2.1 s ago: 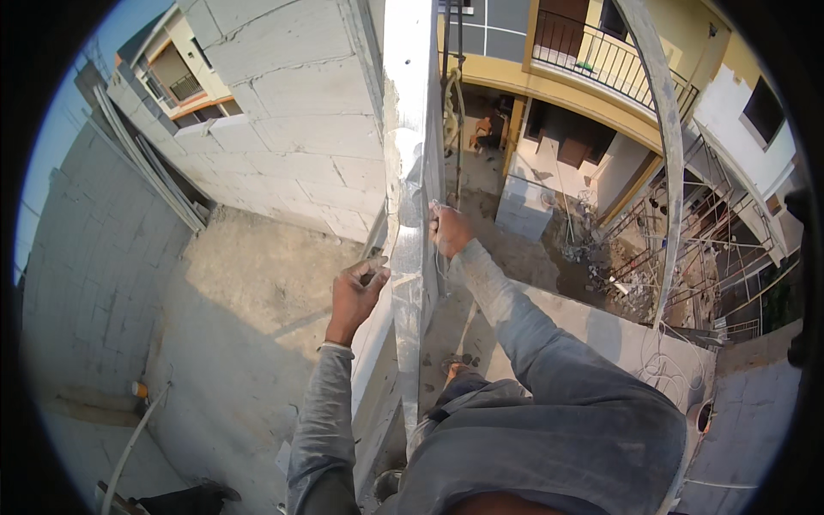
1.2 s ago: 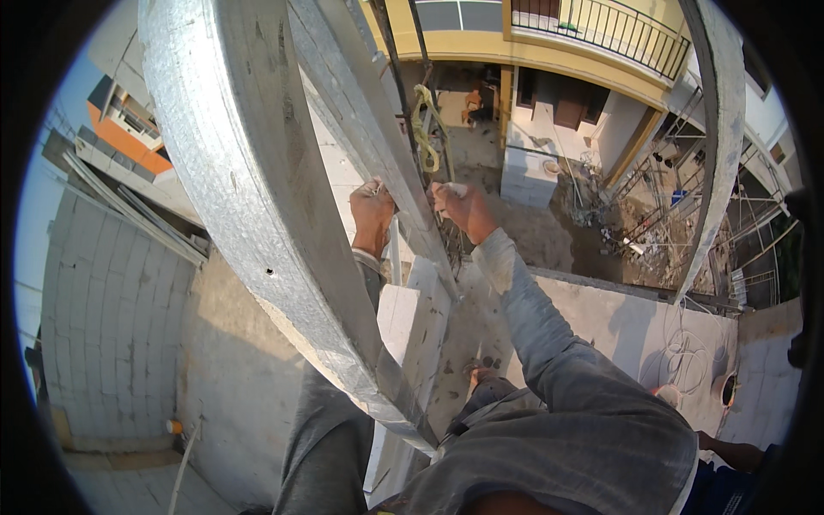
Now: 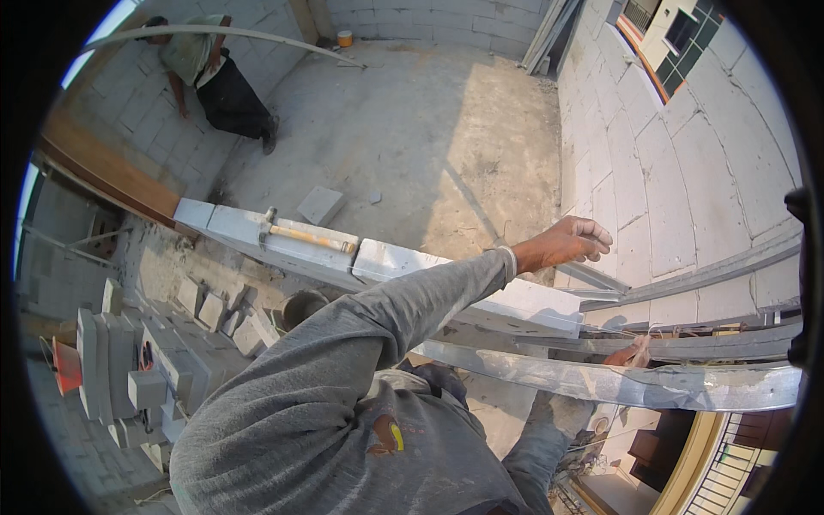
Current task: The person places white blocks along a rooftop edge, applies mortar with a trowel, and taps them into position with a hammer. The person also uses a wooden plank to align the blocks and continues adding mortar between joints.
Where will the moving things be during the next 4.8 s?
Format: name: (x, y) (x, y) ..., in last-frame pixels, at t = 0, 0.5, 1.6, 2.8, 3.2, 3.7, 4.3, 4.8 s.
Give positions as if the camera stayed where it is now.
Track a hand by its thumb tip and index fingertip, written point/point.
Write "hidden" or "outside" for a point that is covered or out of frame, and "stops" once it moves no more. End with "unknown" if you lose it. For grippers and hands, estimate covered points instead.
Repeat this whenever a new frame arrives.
thin white string line: (642, 342) hidden hidden (192, 220) (195, 222) (198, 224) (181, 214) (183, 222)
left hand: (589, 255)/(602, 247) (208, 299)/(214, 289) (168, 272)/(177, 271) (182, 220)/(188, 220) (192, 227)/(195, 224) (194, 225)/(199, 226) (179, 213)/(184, 215) (176, 223)/(180, 224)
right hand: (633, 355)/(632, 343) (523, 325)/(529, 321) (183, 206)/(185, 211) (203, 183)/(206, 184) (209, 208)/(211, 208) (203, 231)/(207, 232) (185, 200)/(187, 205) (183, 174)/(191, 172)

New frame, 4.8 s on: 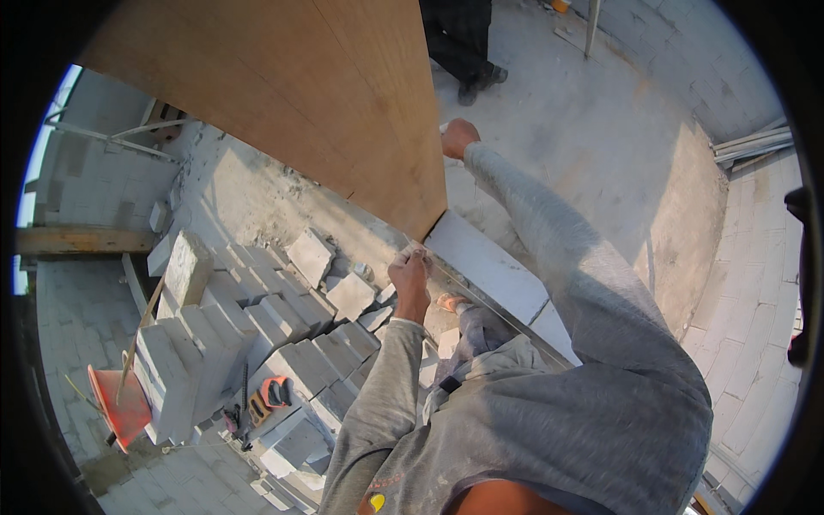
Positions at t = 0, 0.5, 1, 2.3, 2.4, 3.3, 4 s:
thin white string line: (427, 245) (407, 237) (397, 230) (441, 251) (429, 244) (400, 233) (411, 229)
left hand: (417, 244)/(422, 247) (390, 231)/(394, 226) (383, 227)/(384, 220) (412, 225)/(418, 228) (393, 228)/(397, 235) (386, 247)/(377, 243) (342, 263)/(337, 255)
right hand: (432, 138)/(442, 139) (415, 99)/(418, 95) (412, 97)/(418, 94) (416, 251)/(414, 261) (408, 265)/(412, 266) (418, 233)/(417, 222) (405, 214)/(402, 220)

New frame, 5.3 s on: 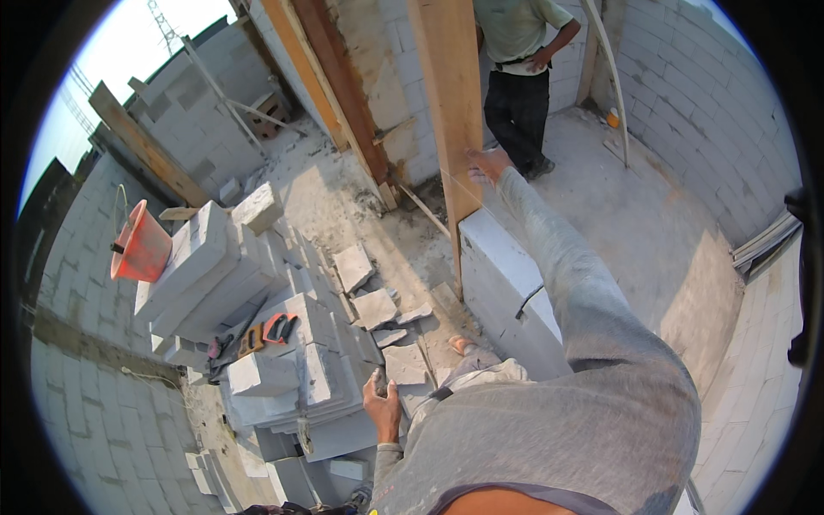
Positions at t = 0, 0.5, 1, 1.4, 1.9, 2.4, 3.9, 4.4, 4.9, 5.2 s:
thin white string line: (466, 191) (464, 189) (468, 186) (534, 259) (534, 259) (464, 197) (456, 184) stops
left hand: (391, 383)/(377, 371) (393, 410)/(376, 399) (397, 411)/(378, 398) (397, 456)/(383, 445) (394, 428)/(386, 420) (439, 204)/(441, 206) (454, 186)/(445, 183) (458, 187)/(441, 189) (453, 194)/(442, 191) (451, 192)/(442, 190)
right hand: (466, 151)/(470, 162) (465, 165)/(471, 166) (463, 160)/(480, 153) (474, 336)/(481, 320) (487, 175)/(490, 178) (484, 170)/(482, 175) (453, 181)/(456, 181) (468, 169)/(470, 175) (461, 172)/(465, 175) (460, 172)/(466, 174)

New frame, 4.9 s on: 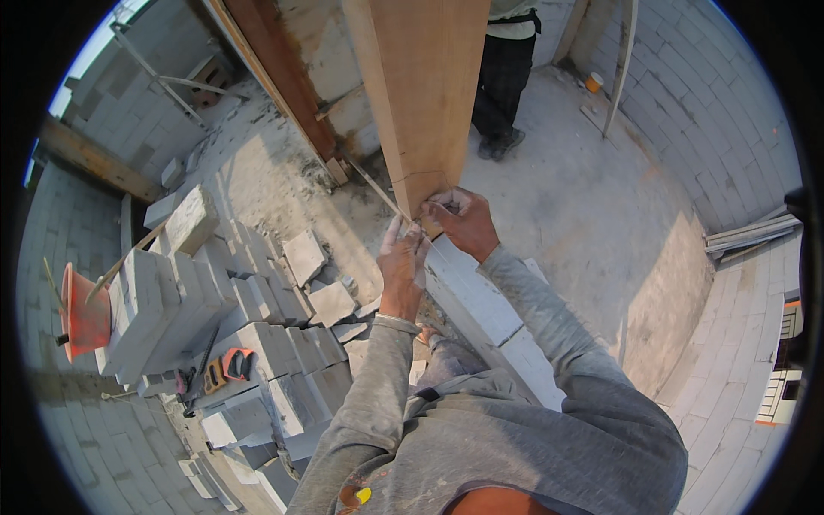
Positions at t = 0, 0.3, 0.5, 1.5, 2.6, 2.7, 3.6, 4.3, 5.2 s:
thin white string line: (420, 224) (419, 226) (420, 226) (422, 232) (425, 241) (432, 255) (523, 353) stops
left hand: (415, 230)/(400, 217) (413, 229)/(400, 216) (410, 224)/(399, 215) (406, 242)/(393, 227) (411, 230)/(402, 220) (403, 235)/(395, 224) outside (457, 502)/(451, 496) (456, 411)/(445, 415)
right hand: (427, 207)/(432, 207) (426, 208)/(433, 207) (424, 207)/(431, 207) (428, 205)/(439, 198) (440, 206)/(448, 197) (473, 218)/(478, 206) (490, 471)/(501, 456) (587, 480)/(595, 475) (592, 448)/(612, 437)

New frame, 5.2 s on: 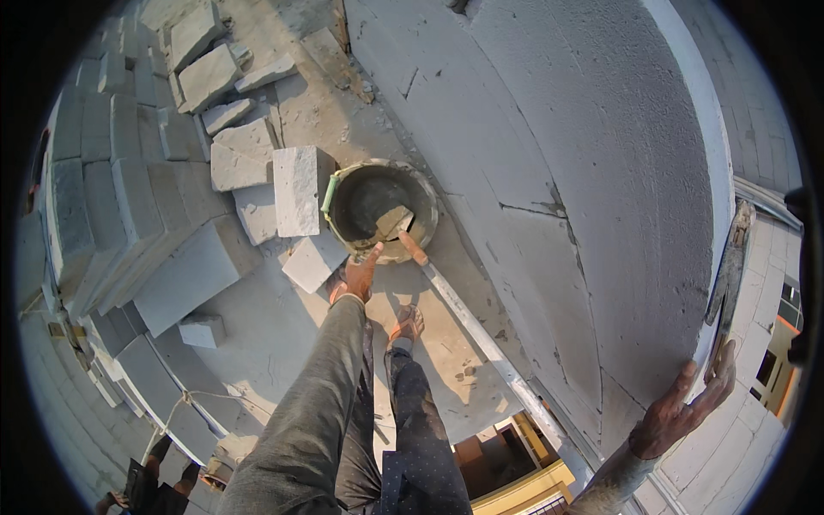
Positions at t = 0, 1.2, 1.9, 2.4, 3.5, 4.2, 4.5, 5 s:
claw hammer with wooden handle: (729, 277) (253, 274) hidden hidden hidden hidden hidden hidden
mortar bucket with green handle: (382, 210) (217, 436) hidden hidden hidden hidden hidden hidden
trowel with wooden handle: (398, 228) (252, 434) (196, 441) hidden hidden outside hidden hidden
left hand: (375, 250)/(358, 259) (248, 453)/(236, 454) unknown
right hand: (697, 365)/(729, 345) (261, 287)/(257, 268) (213, 438)/(216, 413) (67, 320)/(87, 211) unknown

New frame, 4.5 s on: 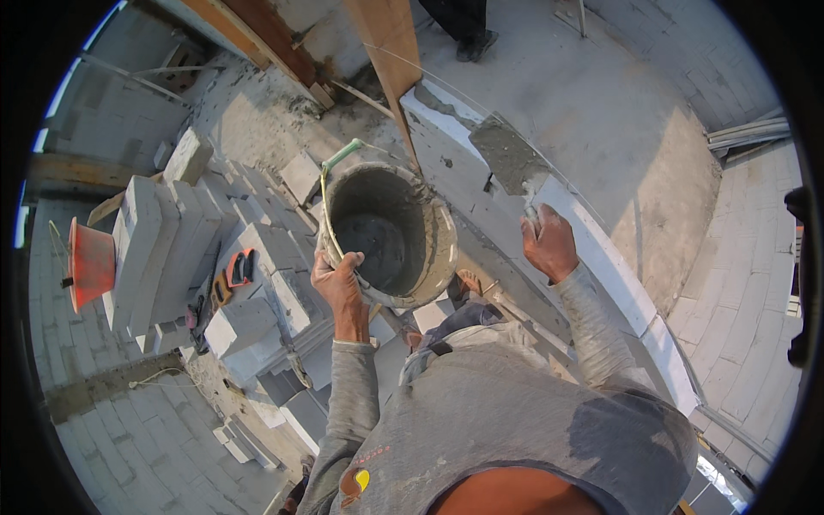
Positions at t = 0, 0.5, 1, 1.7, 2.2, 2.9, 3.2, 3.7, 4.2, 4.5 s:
mortar bucket with green handle: (386, 234) (428, 200) (398, 201) (378, 266) (418, 264) (478, 302) (484, 292) (455, 308) (460, 316) (461, 318)
trowel with wooden handle: (512, 162) (430, 240) (424, 202) (545, 178) (529, 240) (464, 326) (494, 307) (576, 216) (616, 260) (578, 218)
left hand: (355, 254)/(343, 246) (402, 220)/(382, 230) (369, 216)/(355, 213) (350, 271)/(331, 260) (386, 255)/(379, 266) (439, 293)/(423, 311) (436, 289)/(431, 289) (413, 318)/(406, 305) (418, 326)/(411, 311) (418, 330)/(411, 315)
right hand: (522, 224)/(529, 215) (454, 270)/(456, 264) (471, 225)/(460, 238) (556, 230)/(564, 223) (543, 301)/(551, 289) (483, 361)/(484, 365) (529, 339)/(518, 343) (586, 265)/(589, 255) (603, 298)/(608, 294) (577, 239)/(577, 258)

